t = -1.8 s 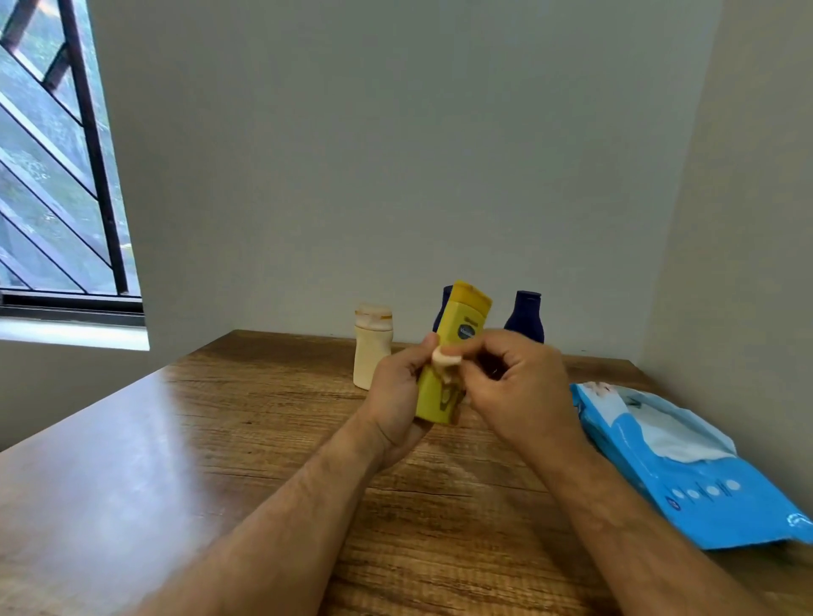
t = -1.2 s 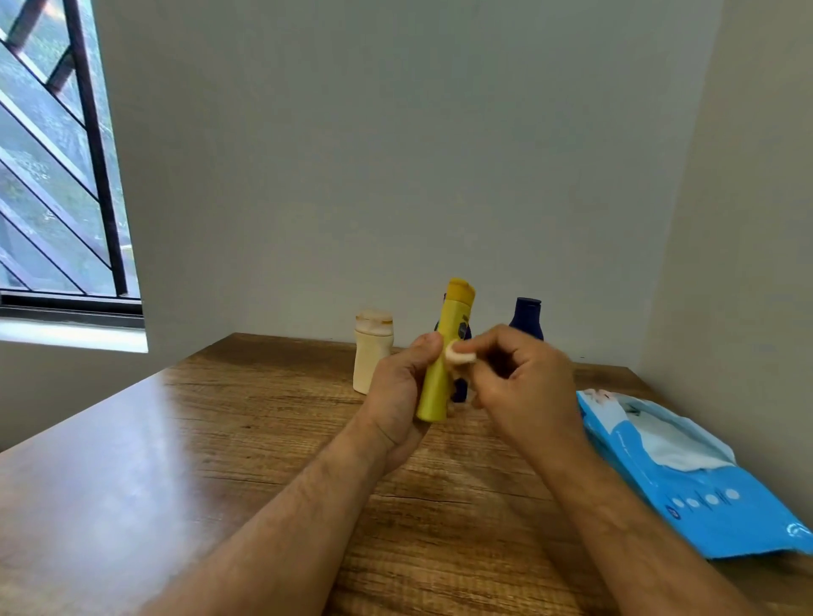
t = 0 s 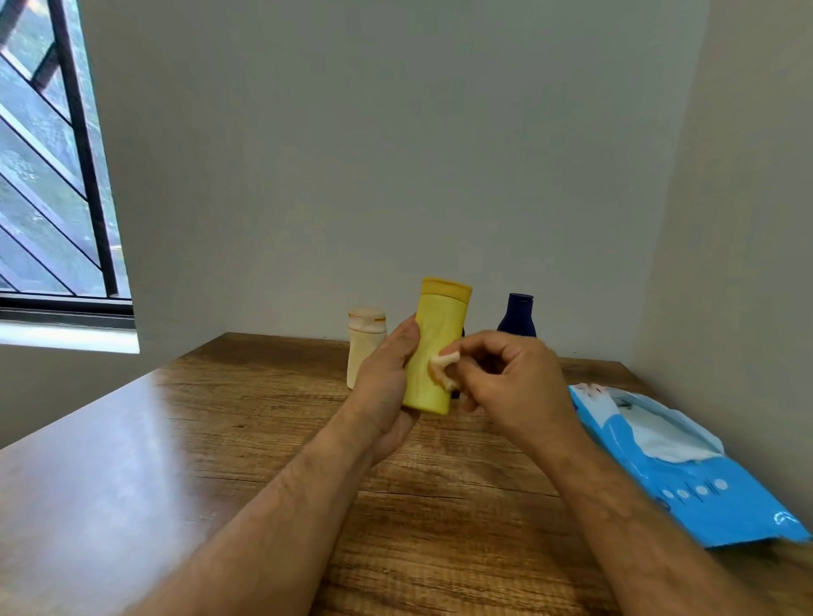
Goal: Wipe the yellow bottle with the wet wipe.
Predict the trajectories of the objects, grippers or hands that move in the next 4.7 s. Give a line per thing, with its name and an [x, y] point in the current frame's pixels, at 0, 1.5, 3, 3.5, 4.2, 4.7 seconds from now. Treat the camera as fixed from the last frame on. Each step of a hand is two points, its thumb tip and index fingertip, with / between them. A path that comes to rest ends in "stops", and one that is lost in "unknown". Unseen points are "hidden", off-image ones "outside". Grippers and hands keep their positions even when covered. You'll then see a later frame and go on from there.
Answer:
yellow lotion bottle: [436, 345] [451, 363] [453, 365] [461, 368] [471, 360] [470, 361]
crumpled wet wipe: [443, 367] [449, 356] [452, 344] [459, 330] [496, 319] [472, 324]
left hand: [415, 323]/[445, 321] [430, 339]/[460, 324] [439, 340]/[471, 338] [445, 342]/[479, 339] [459, 335]/[479, 310] [466, 341]/[479, 310]
right hand: [450, 357]/[441, 355] [457, 351]/[446, 342] [456, 343]/[450, 329] [468, 335]/[467, 315] [498, 319]/[500, 306] [484, 328]/[477, 312]

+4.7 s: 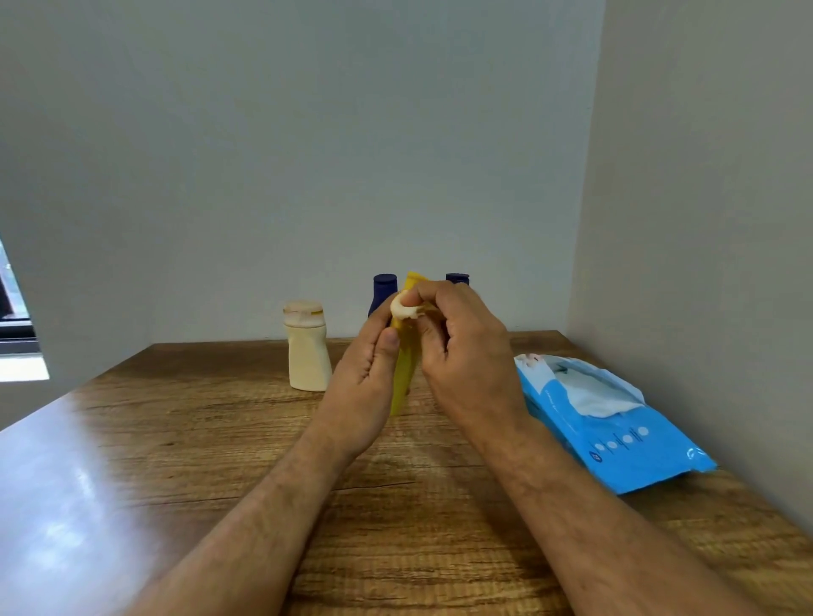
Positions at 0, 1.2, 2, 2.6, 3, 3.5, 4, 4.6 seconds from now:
yellow lotion bottle: [406, 344] [401, 353] [389, 350] [374, 333] [376, 332] [361, 336] [352, 337] [361, 349]
crumpled wet wipe: [404, 307] [445, 304] [437, 316] [462, 298] [428, 302] [398, 337] [392, 353] [398, 361]
left hand: [400, 325]/[412, 292] [400, 329]/[411, 310] [380, 310]/[413, 329] [396, 354]/[372, 309] [395, 361]/[376, 309] [381, 365]/[363, 317] [379, 358]/[357, 321] [373, 377]/[372, 339]
right hand: [417, 310]/[408, 294] [431, 305]/[428, 293] [436, 308]/[437, 299] [458, 296]/[462, 299] [431, 299]/[448, 274] [405, 328]/[400, 325] [391, 339]/[387, 329] [394, 344]/[388, 336]

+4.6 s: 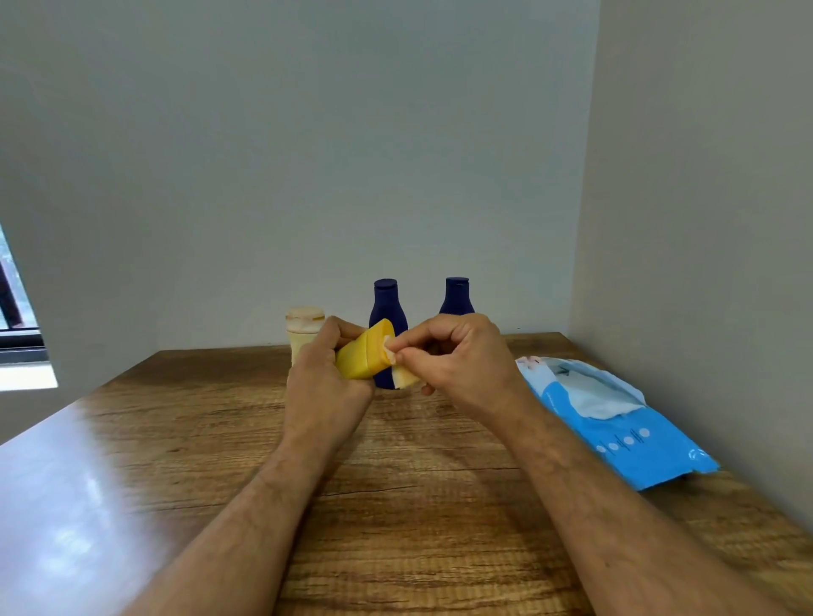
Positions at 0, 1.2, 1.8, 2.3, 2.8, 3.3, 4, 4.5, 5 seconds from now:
yellow lotion bottle: [362, 353] [368, 355] [365, 350] [375, 356] [388, 351] [391, 373] [393, 359] [385, 346] [377, 340]
crumpled wet wipe: [399, 365] [406, 367] [396, 385] [405, 337] [411, 342] [420, 334] [421, 332] [415, 336] [416, 330]
left hand: [374, 381]/[372, 344] [373, 383]/[380, 351] [378, 368]/[377, 350] [385, 376]/[384, 349] [416, 368]/[423, 338] [408, 356]/[395, 334] [399, 337]/[421, 335] [369, 319]/[373, 301] [388, 340]/[400, 315]
right hand: [394, 348]/[388, 341] [400, 340]/[393, 338] [389, 357]/[382, 359] [409, 319]/[404, 315] [411, 320]/[413, 312] [423, 311]/[422, 311] [420, 314]/[420, 308] [413, 315]/[412, 313] [417, 311]/[412, 309]

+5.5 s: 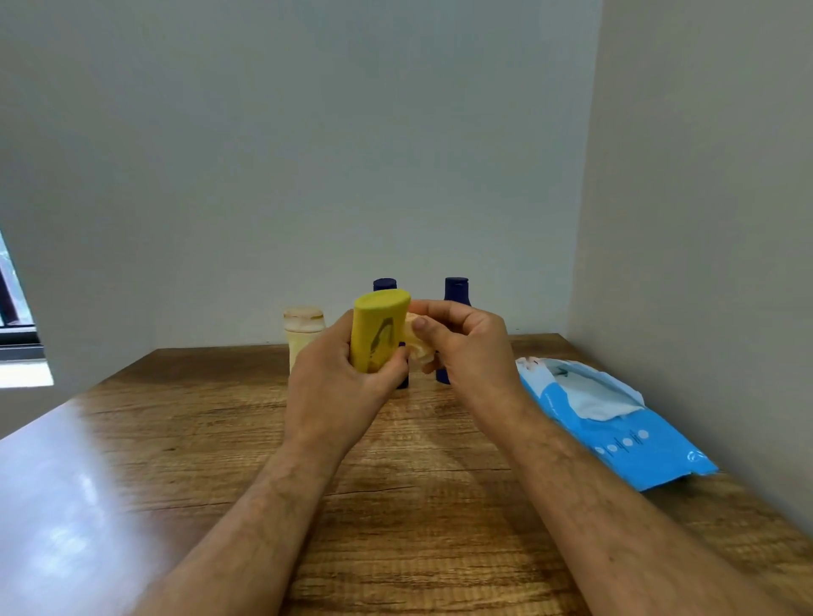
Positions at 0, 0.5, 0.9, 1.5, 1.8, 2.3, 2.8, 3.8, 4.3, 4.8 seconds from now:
yellow lotion bottle: [379, 333] [375, 337] [379, 346] [386, 351] [376, 347] [370, 348] [371, 343] [367, 347] [359, 345] [366, 368]
crumpled wet wipe: [417, 338] [426, 318] [421, 318] [420, 317] [425, 306] [391, 320] [400, 329] [394, 358] [402, 329] [388, 340]
left hand: [412, 345]/[392, 344] [384, 353]/[377, 323] [379, 366]/[379, 330] [378, 379]/[384, 337] [368, 376]/[372, 341] [366, 373]/[369, 332] [365, 374]/[370, 332] [374, 366]/[372, 330] [405, 330]/[379, 326] [359, 338]/[354, 317]
right hand: [416, 312]/[411, 300] [436, 305]/[430, 300] [411, 318]/[416, 291] [417, 317]/[415, 295] [433, 309]/[424, 281] [397, 326]/[399, 309] [401, 331]/[395, 312] [396, 344]/[382, 337] [413, 325]/[397, 315] [397, 331]/[378, 328]

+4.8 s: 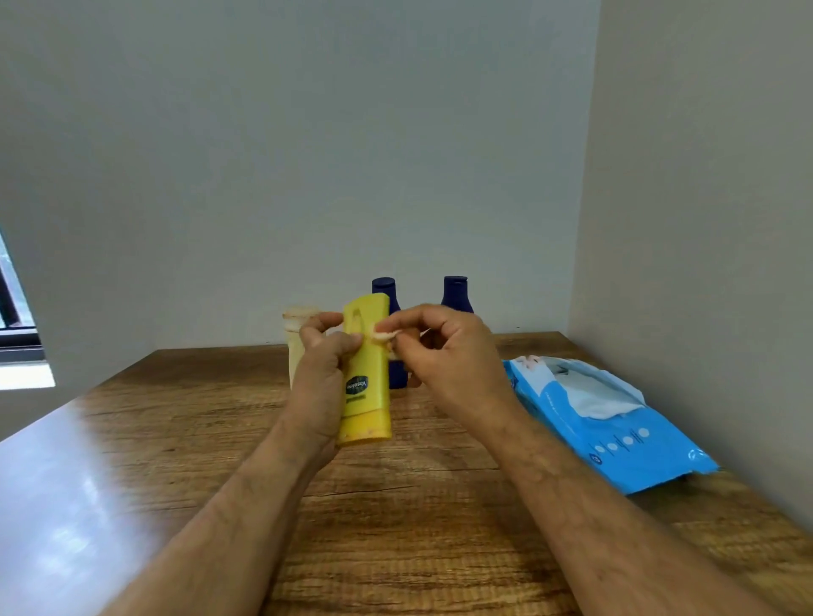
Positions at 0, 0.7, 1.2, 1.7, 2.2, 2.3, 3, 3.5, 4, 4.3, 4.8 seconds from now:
yellow lotion bottle: [365, 367] [359, 316] [379, 334] [377, 347] [378, 352] [384, 351] [392, 355] [335, 341] [263, 332] [227, 350] [242, 347]
crumpled wet wipe: [386, 339] [409, 319] [405, 341] [390, 353] [402, 335] [409, 332] [404, 326] [410, 326] [404, 334] [403, 335] [398, 343]
left hand: [357, 337]/[352, 317] [369, 338]/[391, 324] [387, 316]/[397, 324] [369, 340]/[384, 333] [379, 350]/[409, 332] [376, 347]/[407, 331] [389, 376]/[400, 325] [353, 343]/[325, 309] [297, 326]/[234, 308] [267, 349]/[202, 336] [280, 360]/[220, 348]
right hand: [395, 330]/[376, 327] [417, 313]/[404, 302] [408, 322]/[398, 321] [397, 341]/[386, 338] [413, 332]/[398, 327] [424, 328]/[406, 324] [413, 318]/[402, 310] [412, 318]/[409, 308] [405, 325]/[402, 312] [405, 325]/[401, 315] [398, 334]/[394, 322]

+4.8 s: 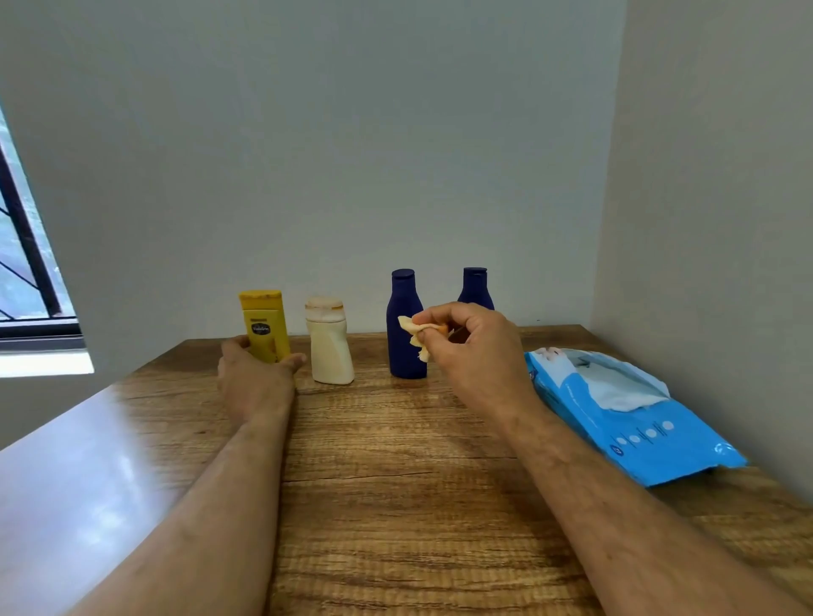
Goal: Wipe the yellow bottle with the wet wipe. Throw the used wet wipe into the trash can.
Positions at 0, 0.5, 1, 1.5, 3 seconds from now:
crumpled wet wipe: [418, 333] [417, 334] [417, 335] [386, 349] outside
left hand: [302, 350]/[246, 338] [309, 363]/[243, 350] [306, 372]/[230, 357] [302, 402]/[243, 391] outside
right hand: [418, 325]/[414, 312] [419, 326]/[414, 314] [419, 326]/[415, 313] [390, 342]/[387, 331] outside

